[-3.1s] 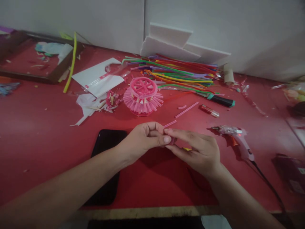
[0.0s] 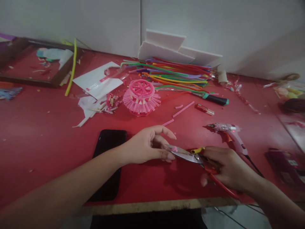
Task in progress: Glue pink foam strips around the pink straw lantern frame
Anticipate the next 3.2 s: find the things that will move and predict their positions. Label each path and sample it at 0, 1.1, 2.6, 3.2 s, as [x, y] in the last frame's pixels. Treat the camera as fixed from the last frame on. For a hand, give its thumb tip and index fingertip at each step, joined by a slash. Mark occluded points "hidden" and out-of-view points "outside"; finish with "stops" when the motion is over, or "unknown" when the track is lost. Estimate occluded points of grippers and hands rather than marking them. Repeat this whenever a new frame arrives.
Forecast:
scissors with red and yellow handles: [200, 160] [204, 153] [204, 153] [175, 158]
small pink foam strip piece: [173, 149] [172, 149] [167, 132] [160, 123]
left hand: [176, 159]/[172, 141] [175, 155]/[169, 136] [173, 138]/[169, 127] [164, 121]/[161, 118]
right hand: [194, 176]/[201, 166] [195, 171]/[210, 164] [198, 163]/[213, 162] [188, 139]/[182, 136]

